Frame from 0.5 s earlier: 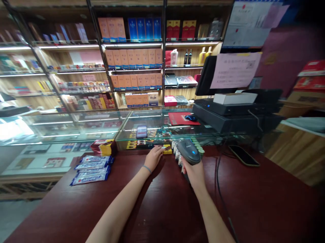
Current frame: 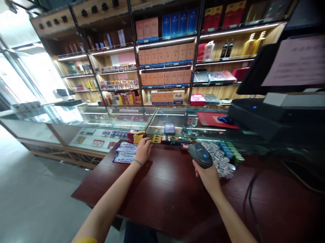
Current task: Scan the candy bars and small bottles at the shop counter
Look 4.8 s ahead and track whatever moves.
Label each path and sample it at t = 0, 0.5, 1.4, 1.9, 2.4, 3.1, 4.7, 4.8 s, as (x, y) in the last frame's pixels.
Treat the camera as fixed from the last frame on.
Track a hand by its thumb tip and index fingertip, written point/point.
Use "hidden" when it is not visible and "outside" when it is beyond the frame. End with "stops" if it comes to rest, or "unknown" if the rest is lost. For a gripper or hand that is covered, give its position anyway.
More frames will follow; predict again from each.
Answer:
dark gray barcode scanner: (201, 155) (181, 161) (188, 161) (182, 166) (185, 164) hidden (207, 154) (199, 156)
yellow and maroon candy bar: hidden (138, 134) (155, 142) (159, 148) (160, 148) (186, 141) hidden hidden
left hand: (151, 144)/(153, 143) (139, 141)/(142, 133) (151, 144)/(151, 142) (158, 152)/(156, 150) (159, 151)/(156, 150) (183, 146)/(182, 142) (166, 143)/(166, 138) (152, 140)/(153, 133)
right hand: (192, 160)/(196, 165) (178, 168)/(181, 161) (186, 168)/(189, 160) (184, 174)/(185, 164) (186, 172)/(188, 165) unknown

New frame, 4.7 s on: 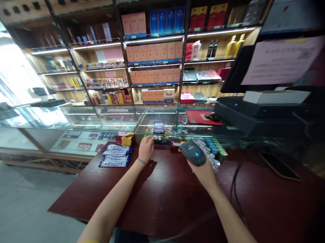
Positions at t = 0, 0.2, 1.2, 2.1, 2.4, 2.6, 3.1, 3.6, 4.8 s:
dark gray barcode scanner: (193, 153) (186, 155) (176, 156) (176, 162) (177, 160) (181, 156) (205, 145) (220, 147) hidden
yellow and maroon candy bar: (125, 135) (126, 135) (130, 136) (150, 147) (150, 146) (152, 146) (170, 137) (185, 143) (178, 143)
left hand: (154, 143)/(155, 138) (140, 141)/(141, 134) (130, 140)/(131, 135) (149, 150)/(146, 149) (149, 150)/(146, 148) (152, 150)/(148, 146) (169, 142)/(168, 138) (184, 147)/(182, 143) (133, 139)/(131, 133)
right hand: (186, 159)/(188, 153) (181, 161)/(184, 153) (174, 163)/(175, 153) (177, 169)/(177, 161) (178, 168)/(179, 160) (181, 164)/(182, 156) (202, 151)/(204, 144) (215, 153)/(217, 146) unknown

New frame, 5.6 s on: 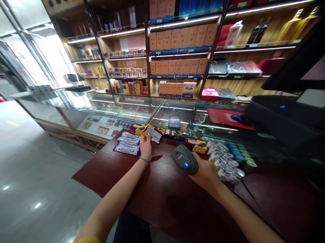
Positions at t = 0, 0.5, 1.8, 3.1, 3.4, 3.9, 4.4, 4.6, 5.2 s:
dark gray barcode scanner: (184, 159) (182, 157) (268, 135) (210, 140) (189, 147) (187, 147) (184, 151) (183, 152) (191, 148)
yellow and maroon candy bar: (152, 133) (156, 139) (201, 142) hidden hidden hidden hidden hidden hidden
yellow and maroon candy bar: hidden (140, 127) (140, 127) hidden (140, 127) (141, 129) (159, 139) stops
left hand: (148, 134)/(149, 132) (153, 142)/(151, 140) (203, 149)/(205, 146) (150, 134)/(154, 128) (142, 134)/(145, 127) (142, 134)/(146, 129) (155, 140)/(155, 140) (156, 142)/(155, 141) (160, 142)/(157, 140)
right hand: (189, 166)/(187, 159) (182, 165)/(179, 157) (254, 144)/(267, 157) (201, 148)/(207, 157) (184, 154)/(188, 158) (183, 155)/(185, 155) unknown

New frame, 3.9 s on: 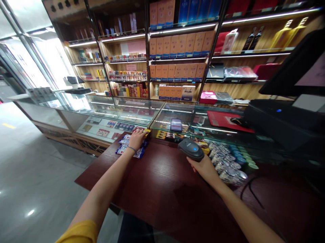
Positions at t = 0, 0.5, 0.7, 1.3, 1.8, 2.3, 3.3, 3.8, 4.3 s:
dark gray barcode scanner: (191, 150) (188, 154) (187, 155) (194, 150) (238, 139) (268, 137) (227, 139) (188, 150) (193, 147)
yellow and maroon candy bar: (144, 132) (163, 142) (162, 143) (164, 142) (189, 138) (214, 145) (206, 143) hidden hidden
left hand: (145, 136)/(149, 132) (158, 143)/(158, 142) (158, 145)/(157, 144) (163, 145)/(160, 142) (185, 143)/(183, 138) (207, 153)/(210, 150) (167, 134)/(169, 131) (146, 138)/(147, 130) (148, 135)/(151, 129)

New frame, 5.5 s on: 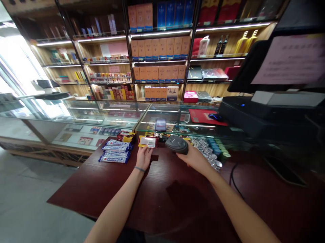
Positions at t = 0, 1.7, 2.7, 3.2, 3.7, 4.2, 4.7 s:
dark gray barcode scanner: (177, 144) (240, 126) (167, 151) (170, 150) (172, 148) (171, 150) (197, 136)
yellow and maroon candy bar: (148, 142) (187, 139) hidden hidden hidden hidden hidden
yellow and maroon candy bar: (126, 134) (126, 134) (128, 135) (132, 137) (147, 143) (148, 142) (155, 136)
left hand: (147, 145)/(146, 141) (187, 144)/(190, 137) (130, 142)/(133, 135) (135, 140)/(139, 134) (143, 144)/(144, 143) (144, 145)/(144, 144) (154, 139)/(152, 136)
right hand: (178, 154)/(178, 142) (227, 134)/(234, 143) (165, 160)/(165, 153) unknown

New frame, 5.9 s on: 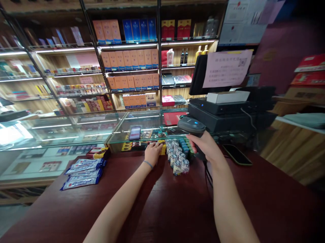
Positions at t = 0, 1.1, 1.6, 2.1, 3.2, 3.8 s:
dark gray barcode scanner: (192, 126) hidden (137, 157) (143, 151) (155, 142) (186, 128)
yellow and maroon candy bar: (98, 150) (99, 150) (100, 152) (113, 149) (121, 150) (155, 144)
left hand: (161, 149)/(164, 146) (101, 157)/(104, 149) (102, 156)/(106, 152) (106, 153)/(107, 151) (118, 153)/(116, 151) (157, 150)/(159, 147)

